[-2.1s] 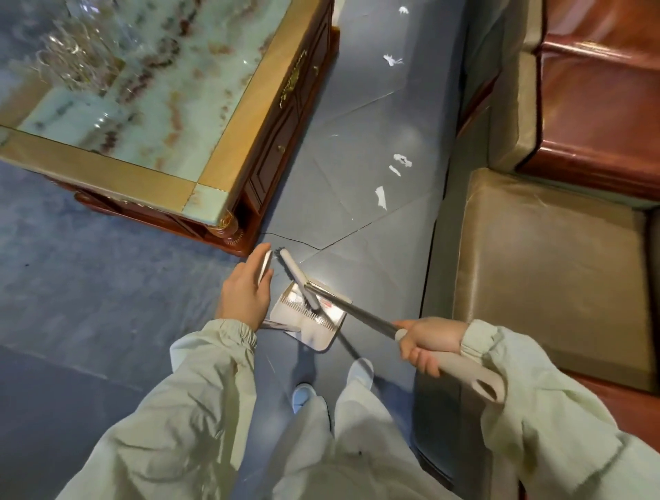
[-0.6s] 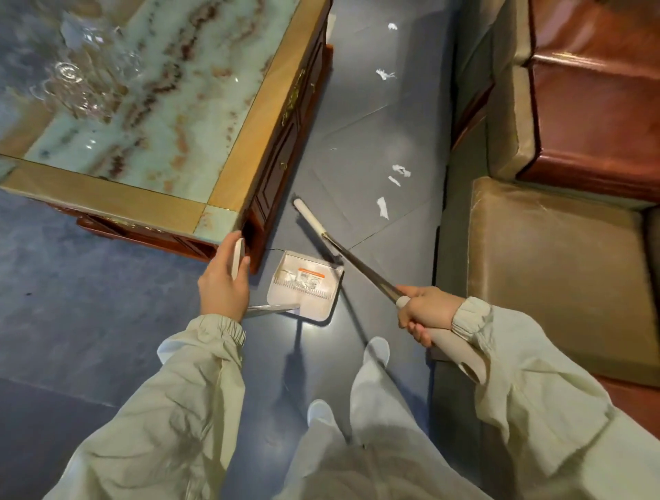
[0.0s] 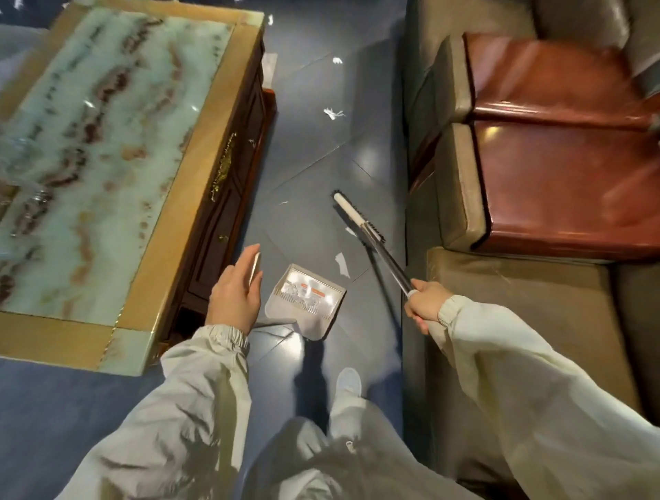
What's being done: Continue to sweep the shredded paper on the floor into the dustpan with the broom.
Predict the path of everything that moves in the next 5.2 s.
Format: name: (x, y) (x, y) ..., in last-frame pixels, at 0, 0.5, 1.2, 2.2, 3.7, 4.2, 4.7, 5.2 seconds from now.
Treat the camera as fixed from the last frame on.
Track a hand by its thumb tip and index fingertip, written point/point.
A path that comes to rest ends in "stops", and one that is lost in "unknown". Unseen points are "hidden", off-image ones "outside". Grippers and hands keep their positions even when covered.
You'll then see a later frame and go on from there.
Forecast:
long-handled broom: (387, 258) (374, 207) (328, 226) (297, 145) (273, 151) (293, 122) (269, 123) (296, 114)
beige long-handled dustpan: (305, 301) (310, 239) (294, 237) (273, 151) (241, 146) (240, 151) (241, 142) (241, 145)
left hand: (259, 274)/(257, 247) (282, 213)/(281, 191) (262, 200)/(262, 178) (233, 140)/(228, 114) (217, 120)/(214, 95) (209, 126)/(206, 105) stops
right hand: (416, 303)/(413, 277) (397, 244)/(397, 234) (363, 260)/(353, 257) (322, 160)/(321, 147) (307, 180)/(305, 167) (318, 147)/(317, 136) (290, 151)/(293, 137) (314, 141)/(312, 133)

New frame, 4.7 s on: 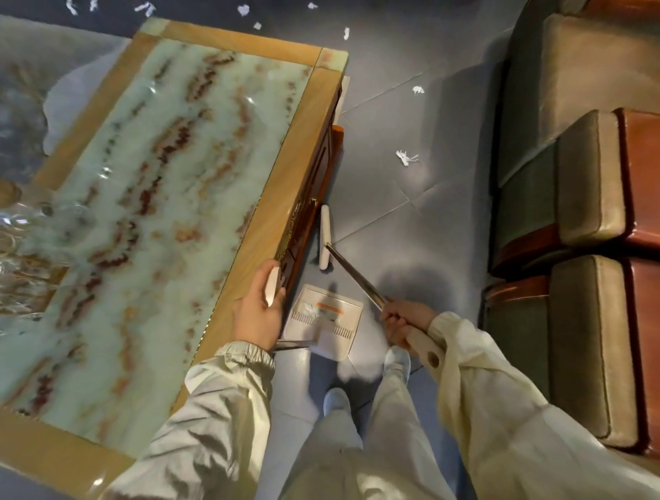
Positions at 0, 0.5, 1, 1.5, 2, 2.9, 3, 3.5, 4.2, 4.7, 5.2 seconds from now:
long-handled broom: (359, 278) (398, 275) (375, 316) (452, 170) (510, 68) outside outside outside outside outside outside
beige long-handled dustpan: (323, 322) (322, 329) (326, 318) (403, 182) (445, 78) (453, 11) outside outside outside outside outside
frayed white paper scrap: (406, 158) (406, 158) (406, 158) (406, 158) (406, 158) outside outside outside hidden hidden hidden
left hand: (281, 290)/(281, 262) (282, 293)/(281, 265) (293, 274)/(294, 248) (365, 156)/(371, 126) (414, 46)/(419, 18) outside outside outside outside outside outside
right hand: (382, 321)/(392, 314) (420, 320)/(420, 316) (405, 354)/(408, 349) (459, 211)/(459, 202) (523, 105)/(530, 90) (518, 11)/outside outside outside outside outside outside

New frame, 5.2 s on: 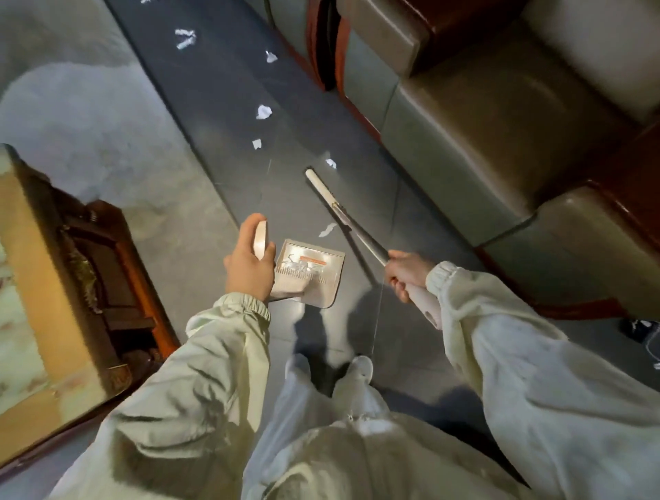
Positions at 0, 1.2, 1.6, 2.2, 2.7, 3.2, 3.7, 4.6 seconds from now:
long-handled broom: (369, 243) (370, 82) (377, 86) (321, 36) (287, 1) (265, 23) outside outside
beige long-handled dustpan: (307, 273) (334, 115) (346, 80) (299, 33) (241, 22) (231, 7) (228, 6) outside
crumpled white paper wad: (264, 111) (264, 111) (264, 111) (264, 111) (264, 111) (262, 139) hidden hidden
left hand: (269, 247)/(271, 218) (299, 108)/(296, 75) (311, 66)/(306, 36) (265, 44)/(254, 14) (211, 31)/(198, 2) (187, 13)/outside (188, 0)/outside outside
right hand: (389, 279)/(384, 260) (401, 106)/(391, 104) (411, 95)/(396, 102) (360, 52)/(347, 49) (320, 12)/(319, 9) (302, 18)/(294, 22) outside outside

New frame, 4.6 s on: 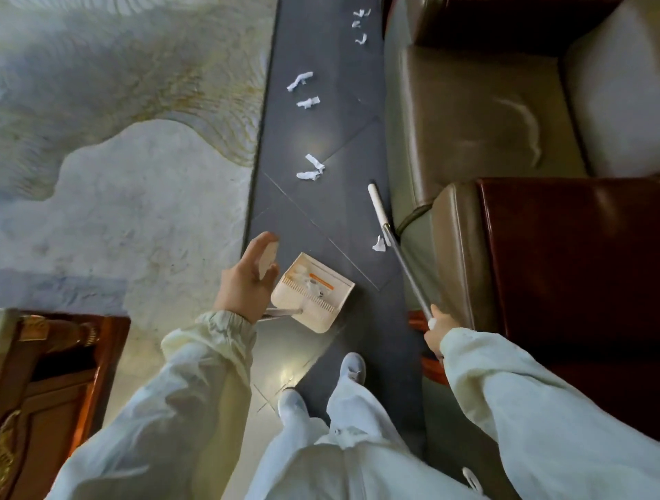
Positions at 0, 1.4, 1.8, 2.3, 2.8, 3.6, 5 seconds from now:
long-handled broom: (408, 273) (351, 84) (330, 69) outside outside outside outside
beige long-handled dustpan: (311, 292) (287, 91) (284, 58) outside outside outside outside
V-shaped white paper shreds: (311, 168) (311, 168) (294, 189) hidden hidden hidden hidden
left hand: (271, 264)/(274, 234) (247, 67)/(241, 43) (245, 34)/(242, 2) outside outside outside outside
right hand: (430, 330)/(433, 307) (383, 104)/(376, 95) (374, 76)/(361, 75) outside outside outside outside

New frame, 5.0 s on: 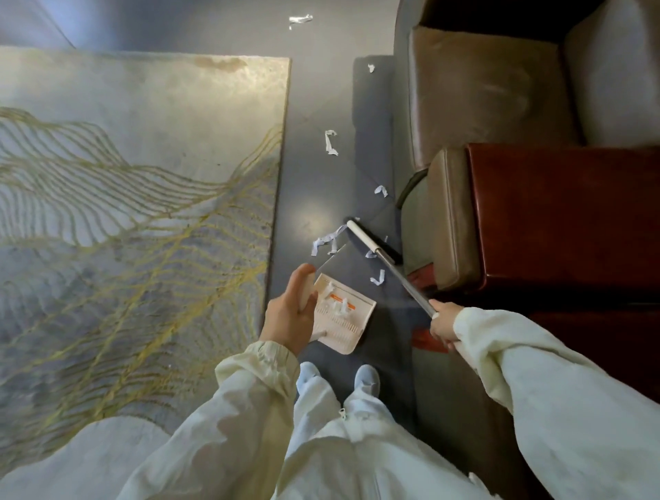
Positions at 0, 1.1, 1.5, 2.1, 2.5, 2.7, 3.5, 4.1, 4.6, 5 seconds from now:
long-handled broom: (402, 278) (334, 245) (296, 294) (361, 169) (393, 125) (387, 150) (352, 83) (324, 126) (325, 110) (355, 23)
beige long-handled dustpan: (340, 313) (262, 295) (250, 292) (301, 178) (330, 132) (322, 151) (290, 108) (283, 110) (286, 126) (310, 40)
long twisted white paper strip: (326, 241) (275, 228) hidden hidden hidden hidden hidden hidden hidden hidden
hooked white paper strip: (330, 142) (330, 142) (330, 142) (330, 142) (330, 142) (330, 142) (320, 65) hidden hidden hidden
left hand: (310, 293)/(315, 270) (223, 275)/(217, 253) (214, 251)/(207, 228) (263, 167)/(260, 144) (290, 124)/(290, 99) (287, 134)/(288, 111) (255, 115)/(254, 88) (243, 101)/(241, 77) (255, 113)/(252, 87) (277, 28)/(275, 11)
right hand: (439, 328)/(433, 300) (358, 276)/(350, 262) (335, 322)/(321, 294) (388, 200)/(381, 178) (417, 151)/(411, 138) (406, 175)/(406, 164) (371, 105)/(364, 102) (350, 145)/(340, 141) (360, 122)/(348, 118) (385, 36)/(374, 36)

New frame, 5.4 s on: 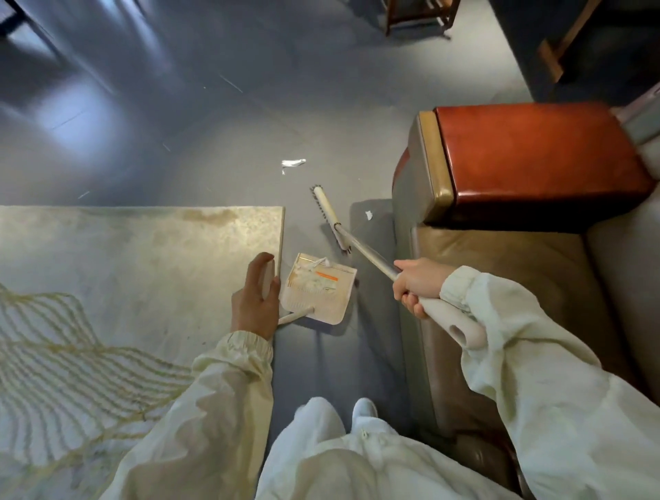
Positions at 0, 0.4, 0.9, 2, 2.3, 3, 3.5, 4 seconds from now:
long-handled broom: (371, 256) (369, 192) (373, 174) (334, 69) (317, 62) (316, 26) outside outside
beige long-handled dustpan: (318, 289) (315, 195) (331, 156) (299, 80) (293, 61) (298, 45) outside outside
left hand: (274, 278)/(272, 257) (287, 180)/(289, 164) (308, 134)/(313, 116) (265, 74)/(265, 57) (266, 58)/(264, 39) (263, 45)/(257, 27) outside outside
right hand: (397, 292)/(388, 261) (385, 224)/(386, 208) (388, 197)/(388, 187) (349, 81)/(345, 86) (337, 65)/(330, 68) (345, 10)/(333, 30) outside outside

